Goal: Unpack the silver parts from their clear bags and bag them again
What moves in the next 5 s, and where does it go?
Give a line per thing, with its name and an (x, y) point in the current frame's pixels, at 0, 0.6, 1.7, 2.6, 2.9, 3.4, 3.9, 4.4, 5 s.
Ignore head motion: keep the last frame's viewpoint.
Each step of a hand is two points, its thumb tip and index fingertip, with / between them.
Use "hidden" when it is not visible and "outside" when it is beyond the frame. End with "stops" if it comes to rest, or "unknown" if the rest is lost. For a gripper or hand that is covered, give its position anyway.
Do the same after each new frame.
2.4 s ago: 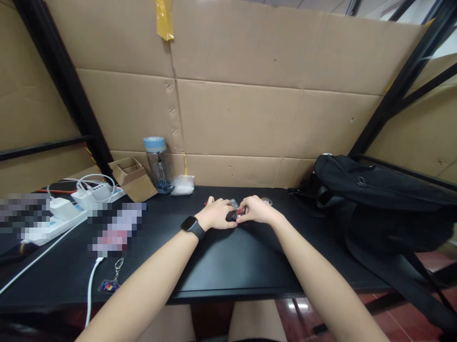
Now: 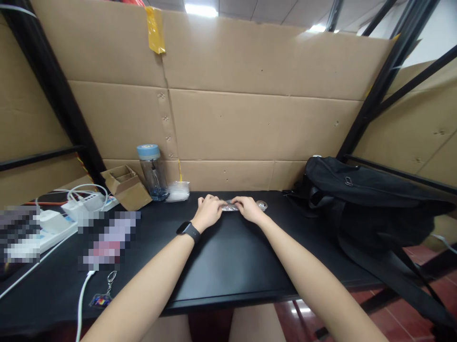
silver metal disc part: (229, 206) (229, 205) (202, 193) (197, 194) stops
small clear plastic bag: (229, 206) (230, 205) (203, 193) (198, 194) stops
silver metal disc part: (262, 204) (262, 204) hidden (257, 196) (237, 196) (229, 196) (229, 197) (230, 199) (239, 213)
left hand: (220, 207)/(227, 206) (225, 206)/(222, 208) (208, 198)/(208, 198) (213, 201)/(213, 205) (225, 198)/(226, 197) (227, 197)/(227, 199) (226, 198)/(227, 199) (227, 199)/(227, 200) (202, 202)/(203, 206)
right hand: (239, 205)/(231, 204) (236, 203)/(233, 200) (250, 201)/(248, 197) (256, 204)/(252, 192) (236, 203)/(235, 190) (228, 206)/(229, 191) (227, 208)/(229, 193) (232, 199)/(232, 202) (245, 209)/(246, 212)

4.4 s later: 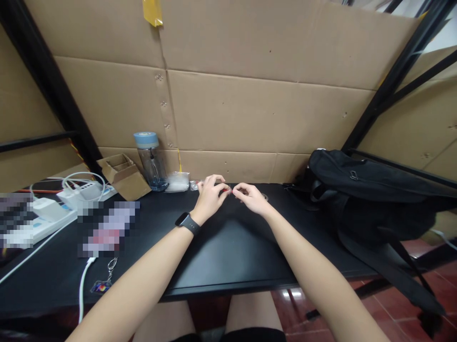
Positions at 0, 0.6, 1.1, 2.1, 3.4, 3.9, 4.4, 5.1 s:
silver metal disc part: (232, 191) (240, 206) (240, 210) stops
silver metal disc part: hidden hidden (261, 198) (239, 188) (232, 188) (230, 188) (233, 189) (250, 208)
left hand: (228, 191)/(229, 192) (203, 193)/(203, 197) (206, 196)/(203, 198) (229, 188)/(227, 189) (229, 187)/(231, 188) (229, 188)/(230, 189) (230, 190)/(232, 188) (236, 209)/(237, 214)
right hand: (234, 191)/(233, 195) (246, 201)/(247, 204) (263, 203)/(259, 195) (240, 194)/(239, 185) (235, 194)/(236, 180) (233, 195)/(235, 183) (235, 191)/(235, 196) (253, 203)/(254, 207)

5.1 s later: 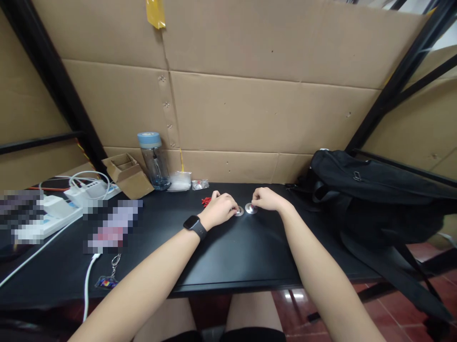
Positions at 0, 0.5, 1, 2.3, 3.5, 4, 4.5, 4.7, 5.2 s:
silver metal disc part: (239, 211) (230, 208) (230, 208) (228, 190) (230, 193) (240, 189) (242, 200) (242, 205) (244, 207)
silver metal disc part: (251, 208) (246, 210) (245, 208) (238, 186) (232, 192) (240, 189) (243, 200) (244, 205) (245, 207)
small clear plastic bag: hidden hidden (182, 178) (229, 202) (229, 202) (231, 203) stops
left hand: (237, 209)/(238, 214) (185, 186)/(188, 184) (181, 181)/(180, 183) (227, 189)/(226, 192) (228, 193)/(228, 194) (222, 204)/(227, 198) (228, 197)/(226, 203) (226, 201)/(229, 193) (229, 206)/(229, 207)
right hand: (254, 204)/(254, 207) (250, 204)/(250, 206) (250, 204)/(249, 205) (243, 184)/(241, 188) (230, 202)/(229, 186) (238, 197)/(237, 182) (241, 210)/(233, 197) (242, 216)/(234, 205) (242, 219)/(241, 212)

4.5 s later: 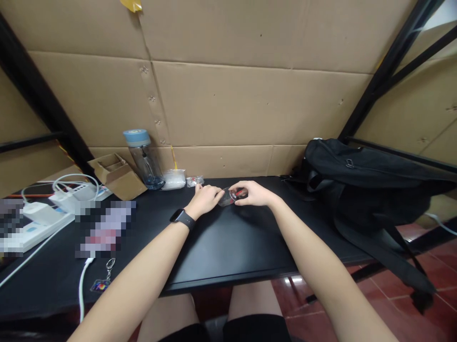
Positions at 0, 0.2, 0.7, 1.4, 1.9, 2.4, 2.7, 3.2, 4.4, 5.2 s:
silver metal disc part: (238, 194) (238, 199) (240, 201) (238, 199) (233, 199) (234, 200) (233, 200) (231, 190) (233, 196) (218, 186)
silver metal disc part: (239, 194) (240, 199) (241, 201) (239, 199) (234, 199) (234, 200) (233, 200) (231, 190) (233, 196) (218, 186)
small clear plastic bag: (226, 198) (227, 197) (229, 199) (229, 197) (228, 196) (233, 201) (233, 199) (231, 187) (232, 196) (218, 186)
left hand: (224, 192)/(223, 198) (222, 196)/(225, 188) (225, 201)/(226, 202) (232, 209)/(231, 201) (232, 209)/(229, 201) (231, 209)/(233, 195) (224, 200)/(228, 197) (223, 191)/(223, 195) (226, 196)/(227, 190) (220, 194)/(221, 189)
right hand: (237, 204)/(229, 191) (239, 209)/(231, 199) (239, 212)/(238, 206) (234, 210)/(235, 204) (237, 205)/(239, 199) (232, 196)/(238, 192) (236, 191)/(238, 191) (238, 191)/(240, 192) (236, 191)/(234, 193) (249, 182)/(245, 182)

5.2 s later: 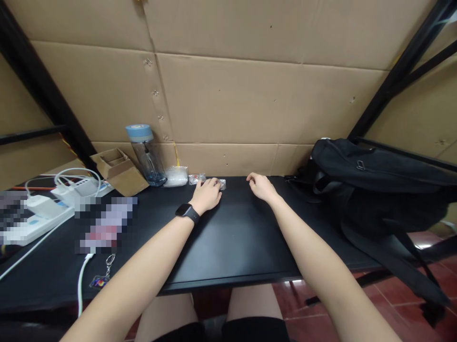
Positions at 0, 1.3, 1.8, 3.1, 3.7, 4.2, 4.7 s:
silver metal disc part: (220, 184) (213, 179) stops
silver metal disc part: (220, 184) (213, 179) stops
small clear plastic bag: (220, 184) (213, 179) stops
silver metal disc part: hidden (251, 192) (247, 196) (249, 194) (236, 188) (231, 185) (230, 185)
left hand: (222, 193)/(223, 188) (210, 201)/(210, 199) (198, 203)/(200, 200) (212, 199)/(208, 198) (225, 188)/(225, 190) (229, 186)/(229, 186) (229, 186)/(230, 185)
right hand: (252, 182)/(248, 181) (252, 200)/(246, 191) (251, 203)/(243, 194) (250, 202)/(245, 193) (238, 198)/(234, 183) (233, 196)/(232, 180) (231, 196)/(231, 180)

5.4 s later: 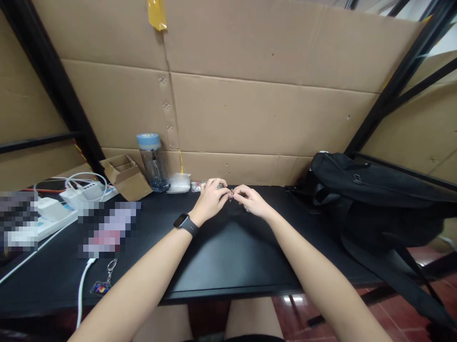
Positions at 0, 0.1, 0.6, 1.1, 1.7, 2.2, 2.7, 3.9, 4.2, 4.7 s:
silver metal disc part: (232, 195) (232, 202) (239, 205) (238, 204) (240, 205) (240, 207) (240, 207) (239, 211) (237, 213) (237, 220)
small clear plastic bag: hidden hidden (183, 180) (185, 180) (185, 182) (183, 187) (184, 189) (230, 196) stops
left hand: (228, 193)/(228, 195) (220, 191)/(220, 192) (184, 189)/(182, 189) (180, 183)/(180, 184) (182, 183)/(180, 179) (183, 191)/(181, 190) (182, 200)/(182, 192) (225, 199)/(229, 196) (217, 207)/(217, 205) (216, 210)/(216, 209)
right hand: (234, 196)/(234, 200) (235, 199)/(236, 203) (239, 200)/(240, 203) (241, 200)/(243, 203) (243, 201)/(244, 204) (243, 202)/(245, 205) (243, 203)/(244, 205) (243, 206)/(243, 207) (242, 209)/(241, 211) (242, 209)/(241, 213)

